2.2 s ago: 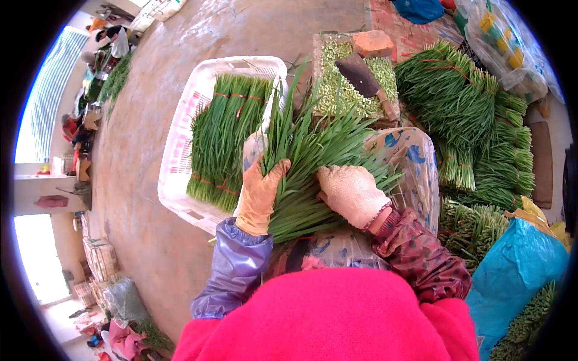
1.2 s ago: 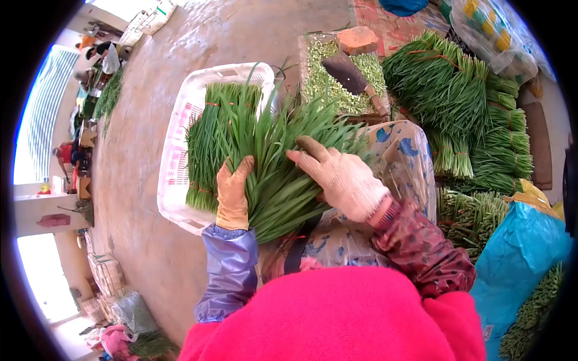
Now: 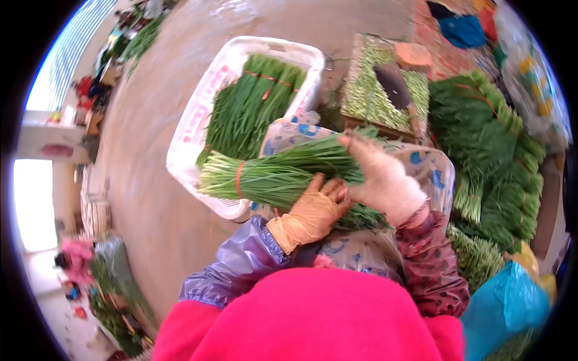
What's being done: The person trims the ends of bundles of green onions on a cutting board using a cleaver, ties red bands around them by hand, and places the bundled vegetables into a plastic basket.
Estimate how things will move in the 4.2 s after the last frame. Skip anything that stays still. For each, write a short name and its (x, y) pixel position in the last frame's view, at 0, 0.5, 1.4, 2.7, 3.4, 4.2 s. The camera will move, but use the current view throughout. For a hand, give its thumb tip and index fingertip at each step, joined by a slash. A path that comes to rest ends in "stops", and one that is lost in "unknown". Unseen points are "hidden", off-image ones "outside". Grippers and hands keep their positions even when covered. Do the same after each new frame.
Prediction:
banded bundle of green onions: (287, 178) (280, 183) (284, 180) (266, 201) (284, 186) (296, 192)
left hand: (322, 212)/(345, 184) (222, 207)/(242, 202) (198, 169)/(224, 130) (218, 176)/(233, 129) (241, 209)/(266, 132) (243, 162)/(269, 147)
right hand: (361, 167)/(362, 130) (337, 198)/(337, 159) (378, 191)/(374, 174) (320, 200)/(311, 201) (322, 177)/(320, 188) (357, 159)/(358, 159)

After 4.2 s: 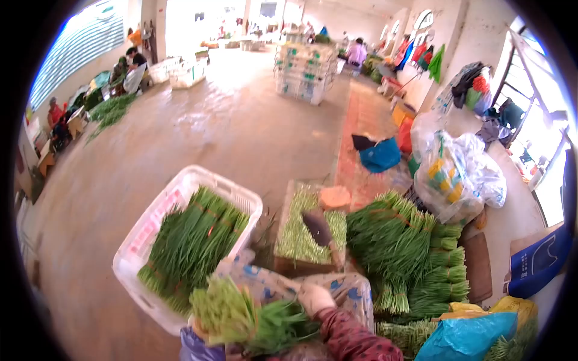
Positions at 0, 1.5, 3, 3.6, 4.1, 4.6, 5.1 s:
banded bundle of green onions: (253, 320) (218, 302) (236, 297) (239, 302) (218, 289) (175, 206) (208, 279)
left hand: (211, 295)/(232, 286) (187, 310)/(197, 285) (166, 246)/(190, 250) (214, 297)/(227, 283) (207, 278)/(219, 263) (173, 226)/(159, 209) (199, 303)/(183, 283)
right hand: (294, 296)/(294, 296) (294, 335)/(288, 312) (261, 327)/(251, 293) (256, 323)/(246, 304) (256, 293)/(252, 269) (279, 332)/(276, 325) (280, 318)/(279, 312)

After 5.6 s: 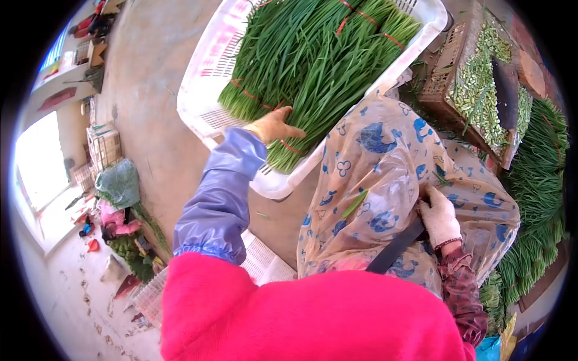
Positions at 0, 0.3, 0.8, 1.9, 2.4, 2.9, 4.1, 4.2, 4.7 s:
banded bundle of green onions: (325, 104) (317, 107) (325, 104) hidden (339, 87) (320, 95) (328, 105) stops
left hand: (298, 134)/(286, 109) (270, 137)/(259, 115) (300, 156)/(291, 136) (322, 115)/(307, 92) (330, 129)/(305, 98) (303, 111)/(302, 108) (316, 116)/(317, 110) (310, 111)/(311, 103) (310, 157)/(289, 117)
right hand: (423, 201)/(425, 189) (422, 200)/(424, 190) (421, 199)/(423, 192) (432, 206)/(430, 199) (429, 204)/(429, 196) (428, 197)/(428, 192) (341, 88)/(327, 85) (346, 88)/(330, 86) (345, 85)/(328, 86)

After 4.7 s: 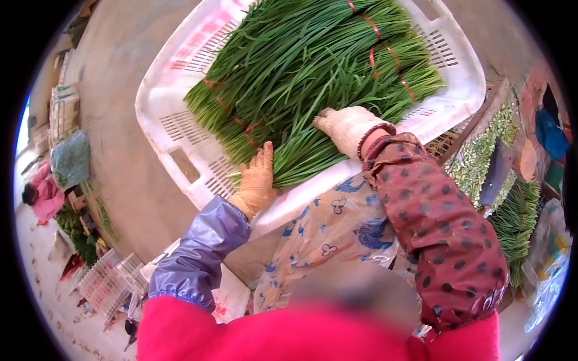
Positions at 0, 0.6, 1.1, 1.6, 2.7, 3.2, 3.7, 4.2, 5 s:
banded bundle of green onions: (312, 146) (290, 126) hidden hidden hidden hidden hidden hidden hidden
banded bundle of green onions: (458, 272) (458, 272) (458, 272) (458, 272) (465, 269) (480, 294) (504, 317) (420, 278) (399, 269)
left hand: (279, 192)/(265, 143) (259, 173)/(251, 141) (290, 133)/(289, 99) (420, 195)/(436, 164) (434, 208)/(431, 187) (404, 189)/(412, 168) (503, 352)/(516, 303) (375, 324)/(411, 298) (416, 317)/(423, 285)
right hand: (344, 133)/(322, 125) (340, 133)/(338, 122) (444, 313)/(449, 310) (438, 285)/(442, 287) (453, 285)/(458, 285) (474, 307)/(472, 304) outside/(432, 357) (395, 331)/(399, 320) (450, 292)/(452, 285)

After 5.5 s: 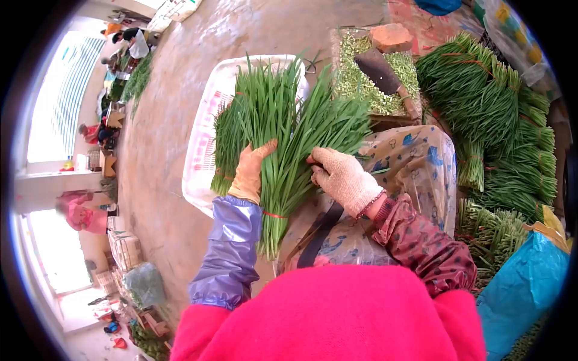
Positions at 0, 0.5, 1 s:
left hand: (275, 140)/(277, 133) (280, 139)/(282, 133) (287, 142)/(279, 135)
right hand: (318, 171)/(315, 161) (311, 164)/(310, 150) (351, 133)/(350, 135)

